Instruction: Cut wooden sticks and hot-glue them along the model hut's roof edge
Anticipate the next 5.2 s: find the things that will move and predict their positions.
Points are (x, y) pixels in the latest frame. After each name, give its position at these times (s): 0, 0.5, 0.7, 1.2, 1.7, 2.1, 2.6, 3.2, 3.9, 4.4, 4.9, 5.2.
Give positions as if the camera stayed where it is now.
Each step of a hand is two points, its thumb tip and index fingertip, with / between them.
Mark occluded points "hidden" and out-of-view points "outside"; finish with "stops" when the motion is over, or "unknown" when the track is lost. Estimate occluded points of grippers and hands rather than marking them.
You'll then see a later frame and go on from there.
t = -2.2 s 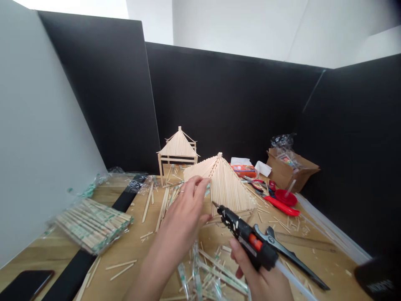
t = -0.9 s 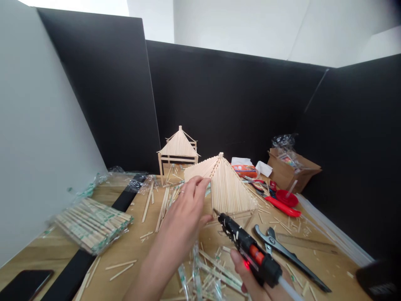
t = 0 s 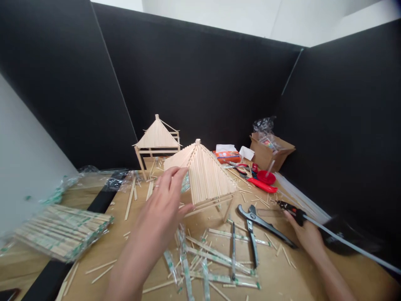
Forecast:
wooden stick: hidden hidden hidden hidden (219, 202) (190, 191) (191, 193) (190, 194) (191, 197) stops
left hand: (188, 199)/(190, 170) (194, 201)/(185, 163) (194, 200)/(185, 166) (181, 191)/(178, 167) (178, 186)/(182, 179) (183, 176)/(182, 165) (185, 176)/(182, 162) (186, 176)/(183, 161) stops
right hand: (284, 212)/(287, 218) (292, 237)/(303, 237) (260, 250)/(260, 246) (242, 221)/(242, 228) (227, 219)/(219, 214) (192, 206)/(190, 221) (189, 207)/(188, 225) (189, 210)/(186, 219) (190, 216)/(188, 224) (245, 233)/(245, 241) (284, 231)/(289, 234) (246, 233)/(236, 230)

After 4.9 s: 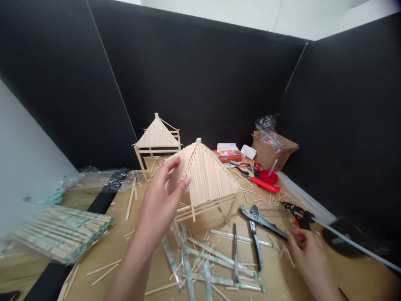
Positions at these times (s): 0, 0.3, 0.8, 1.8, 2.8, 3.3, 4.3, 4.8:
black and clear pen: (236, 252) (236, 252) (264, 243) (218, 244) stops
right hand: (289, 232)/(294, 236) (249, 235)/(238, 231) (232, 227)/(234, 230) (202, 215)/(202, 223) (202, 215)/(203, 221) stops

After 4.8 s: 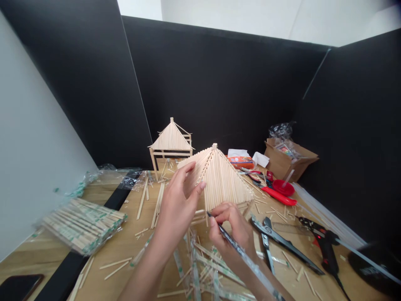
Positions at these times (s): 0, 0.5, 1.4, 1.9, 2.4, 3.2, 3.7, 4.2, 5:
wooden stick: (206, 206) (207, 207) (228, 230) (254, 237) (264, 243) (272, 270) (272, 270) (271, 269) (273, 267)
black and clear pen: hidden hidden (283, 276) (272, 257) stops
metal pliers with dark handles: (273, 238) (273, 238) (273, 238) (270, 238) (288, 261) (266, 273) (267, 273) (263, 271) (265, 266)
clear and green plastic wrapper: hidden hidden hidden hidden (308, 234) (276, 243) stops
left hand: (202, 181)/(198, 164) (202, 181)/(198, 165) (213, 230)/(214, 237) (236, 242)/(244, 245) (244, 234)/(250, 249) (240, 248)/(250, 274) (235, 249)/(252, 275) (235, 246)/(252, 274) (243, 250)/(254, 279)
right hand: (216, 219)/(217, 227) (216, 226)/(216, 229) (254, 238)/(247, 231) (277, 257)/(285, 240) (292, 270)/(294, 243) (275, 260)/(275, 233) (274, 263)/(276, 234) (274, 262)/(276, 234) (271, 253)/(274, 234)

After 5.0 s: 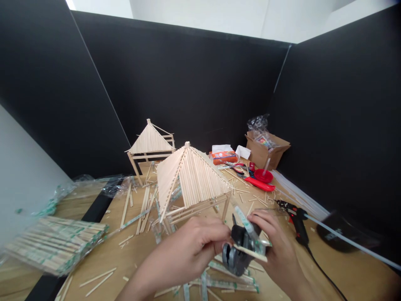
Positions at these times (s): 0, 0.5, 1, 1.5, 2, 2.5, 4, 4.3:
wooden stick: (241, 249) (247, 229) (230, 225) (211, 220) (188, 215) (188, 192) (180, 196) (181, 194)
metal pliers with dark handles: (239, 250) (260, 241) (256, 227) (253, 217) (255, 222) stops
clear and green plastic wrapper: (247, 227) (281, 249) (266, 226) (256, 212) (247, 214) (247, 214) hidden hidden
left hand: (216, 239)/(225, 263) (242, 233)/(250, 246) (245, 238)/(248, 246) (193, 230)/(218, 230) (180, 222)/(205, 220) (178, 210)/(170, 179) (173, 206)/(176, 178) (174, 206)/(180, 178)
right hand: (248, 237)/(247, 220) (262, 254)/(256, 244) unknown

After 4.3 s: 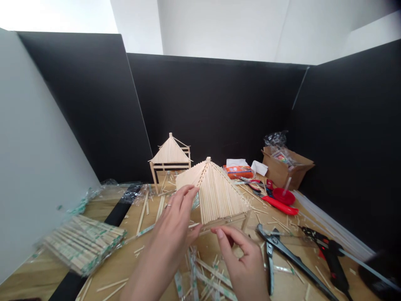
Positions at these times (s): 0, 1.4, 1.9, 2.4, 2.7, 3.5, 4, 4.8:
black hot glue gun: (328, 248) (328, 248) (325, 244) (236, 275) (220, 268) (200, 258) (190, 246) (199, 230)

